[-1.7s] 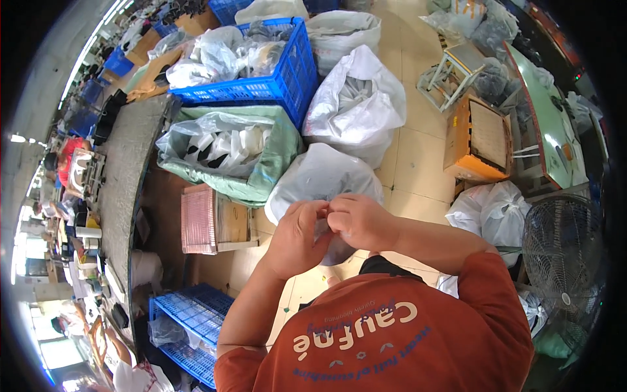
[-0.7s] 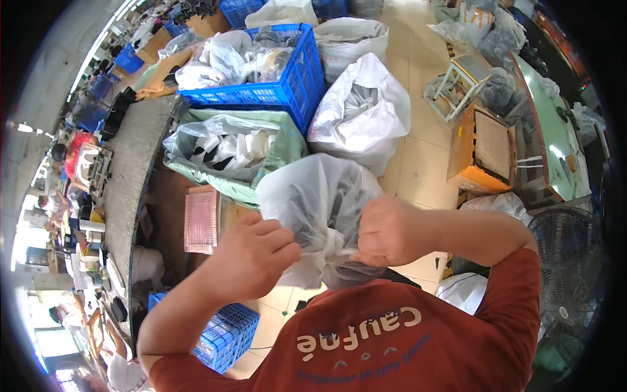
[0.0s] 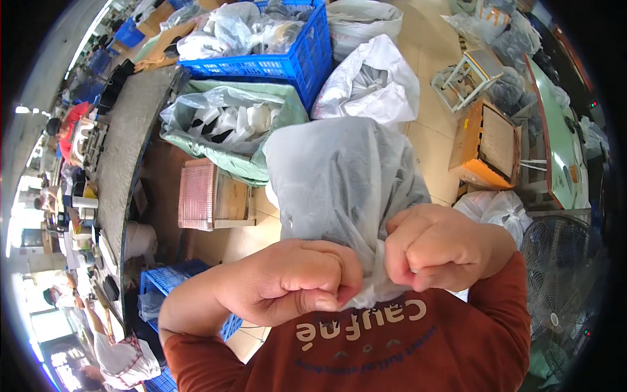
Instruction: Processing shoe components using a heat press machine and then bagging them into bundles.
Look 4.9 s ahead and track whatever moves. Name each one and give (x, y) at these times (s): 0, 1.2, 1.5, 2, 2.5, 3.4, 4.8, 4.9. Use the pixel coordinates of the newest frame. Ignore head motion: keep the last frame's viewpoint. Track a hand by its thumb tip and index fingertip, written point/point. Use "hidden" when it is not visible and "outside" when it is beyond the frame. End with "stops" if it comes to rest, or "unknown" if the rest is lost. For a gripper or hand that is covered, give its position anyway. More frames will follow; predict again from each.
knotted translucent bag of dark parts: (345, 196) (337, 198) (314, 229) (277, 267) (307, 188) (323, 194) (369, 209) (359, 214)
white woven sack with red lettering: hidden (304, 165) (304, 165) (322, 178) (355, 186) (342, 189) (354, 175) (345, 176)
left hand: (341, 313)/(314, 308) (337, 213)/(331, 174) (302, 253)/(283, 237) (261, 300)/(242, 295) (288, 221)/(274, 216) (304, 205)/(292, 208) (361, 222)/(347, 210) (348, 245)/(342, 232)
right hand: (422, 300)/(427, 279) (338, 170)/(342, 176) (338, 175)/(335, 179) (338, 207)/(340, 207) (397, 244)/(410, 228) (407, 206)/(406, 203) (419, 188)/(416, 182) (424, 181)/(424, 173)

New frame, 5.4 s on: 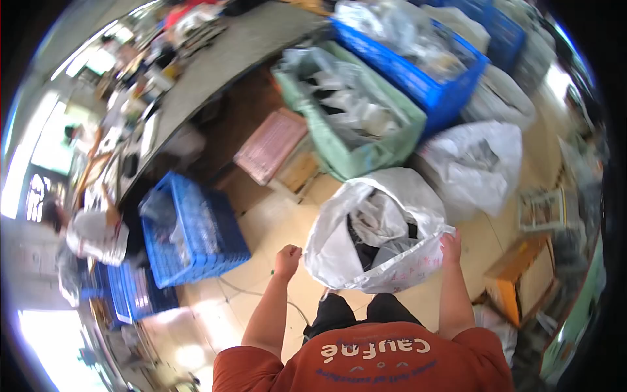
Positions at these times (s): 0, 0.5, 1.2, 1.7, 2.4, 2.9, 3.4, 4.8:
white woven sack with red lettering: (377, 230) (369, 234) (373, 230) (388, 233) (396, 227) (381, 224) (434, 203) (398, 222)
large translucent plastic bag: hidden hidden hidden hidden (432, 199) (456, 209) (365, 228) (319, 227)
small plastic carrier bag with red print: hidden hidden hidden hidden hidden hidden (365, 228) (318, 209)
left hand: (299, 253)/(297, 255) (293, 362)/(293, 363) (269, 359)/(270, 360) (272, 354)/(274, 357) (273, 344)/(275, 347) (332, 279)/(328, 263) (325, 277)/(344, 265) (340, 249)/(343, 229)
right hand: (443, 235)/(455, 230) (399, 225)/(400, 223) (394, 235)/(398, 230) (410, 205)/(413, 197) (447, 194)/(452, 193) (503, 233)/(511, 226) (341, 298)/(340, 284) (398, 213)/(400, 211)

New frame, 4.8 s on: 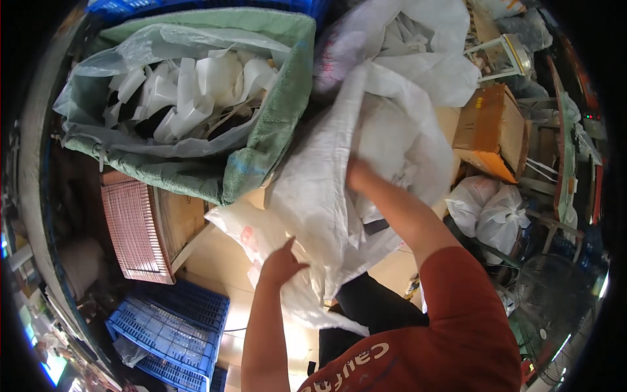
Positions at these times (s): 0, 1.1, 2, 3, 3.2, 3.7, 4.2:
white woven sack with red lettering: (353, 181) (354, 191) (360, 176) (347, 185) (347, 175) (344, 175) (340, 195)
large translucent plastic bag: (269, 260) (242, 313) (278, 325) (288, 355) (287, 355) (298, 343) (298, 346)
small plastic carrier bag with red print: (250, 240) (232, 323) (270, 328) (283, 358) (282, 356) (287, 347) (291, 350)
left hand: (312, 266)/(295, 235) (254, 365)/(246, 355) (268, 368)/(263, 363) (292, 382)/(291, 379) (296, 383)/(296, 383) (302, 379)/(303, 378) (300, 389)/(298, 386)
right hand: (345, 168)/(343, 160) (359, 196)/(354, 180) (432, 176)/(436, 163) (331, 269)/(328, 270) (310, 253)/(304, 252) (397, 146)/(403, 139) (334, 191)/(334, 178)

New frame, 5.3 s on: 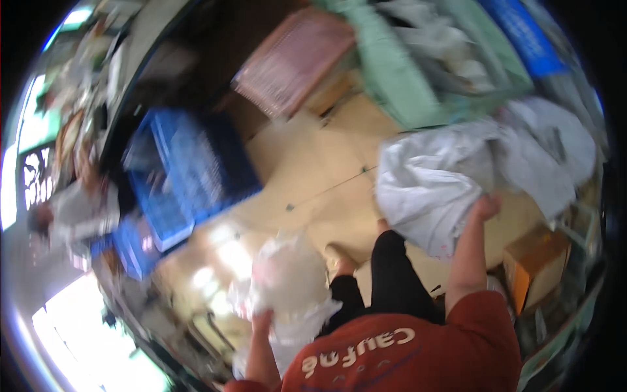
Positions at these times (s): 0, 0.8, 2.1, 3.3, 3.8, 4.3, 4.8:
large translucent plastic bag: (287, 284) (189, 338) (148, 311) (106, 297) (97, 273) (103, 268) (139, 243)
small plastic carrier bag with red print: (282, 274) (180, 322) (142, 272) (147, 250) hidden hidden hidden
blue plastic crate with cardboard lining: (132, 247) (132, 247) (132, 247) (127, 246) (88, 265) stops
left hand: (271, 311)/(266, 308) (247, 345)/(249, 342) (176, 335)/(171, 332) (75, 277)/(74, 274) (96, 262)/(99, 264) (97, 270)/(100, 270) (150, 245)/(144, 229)
right hand: (484, 195)/(488, 195) (182, 312)/(177, 307) (120, 258)/(121, 258) (158, 260)/(156, 253) (111, 277)/(111, 257) (140, 262)/(137, 252) (157, 253)/(155, 239)

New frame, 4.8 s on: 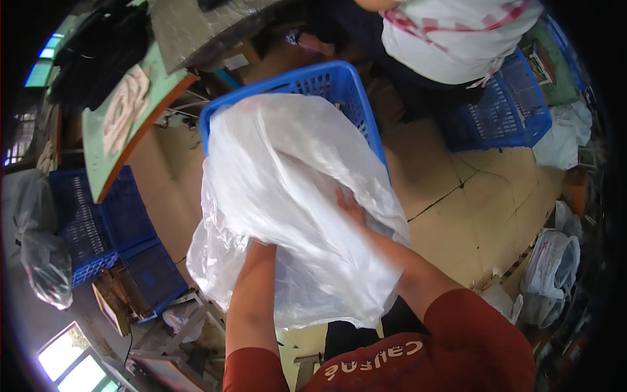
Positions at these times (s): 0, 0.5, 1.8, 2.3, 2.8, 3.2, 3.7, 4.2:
large translucent plastic bag: (299, 211) (302, 219) (279, 194) (263, 193) (245, 211) (210, 231) stops
blue plastic crate with cardboard lining: (299, 147) (299, 147) (289, 181) (264, 209) stops
left hand: (298, 226)/(283, 188) (312, 240)/(309, 220) (236, 267)/(243, 266) (234, 240)/(232, 219) (226, 241)/(222, 227) (340, 348)/(337, 346) outside outside
right hand: (330, 238)/(325, 204) (345, 257)/(335, 224) (372, 165)/(369, 138) (345, 306)/(324, 296) (343, 250)/(333, 233) (374, 280)/(366, 276) (253, 384)/(247, 383) outside

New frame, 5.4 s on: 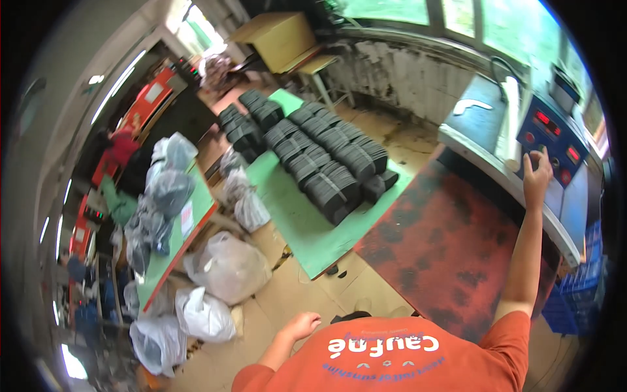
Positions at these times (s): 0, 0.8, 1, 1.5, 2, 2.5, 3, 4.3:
stack of banded black shoe component bundles: (325, 159) (320, 164) (319, 167) (308, 176) (300, 187) (298, 177) stops
banded bundle of black shoe components: (333, 191) (347, 212) (347, 218) (349, 225) (332, 246) (321, 232) (315, 224) (437, 212)
left hand: (318, 323)/(318, 320) (279, 115)/(282, 122) (284, 120)/(289, 128) (283, 125)/(288, 138) (272, 140)/(278, 151) (252, 158)/(258, 158) (290, 212)/(295, 204) (299, 241)/(291, 227)
right hand: (526, 156)/(533, 155) (395, 187)/(399, 188) (388, 185)/(390, 186) (385, 195)/(382, 198) (368, 206)/(368, 210) (342, 234)/(361, 240) (319, 231)/(342, 226) (446, 206)/(445, 206)

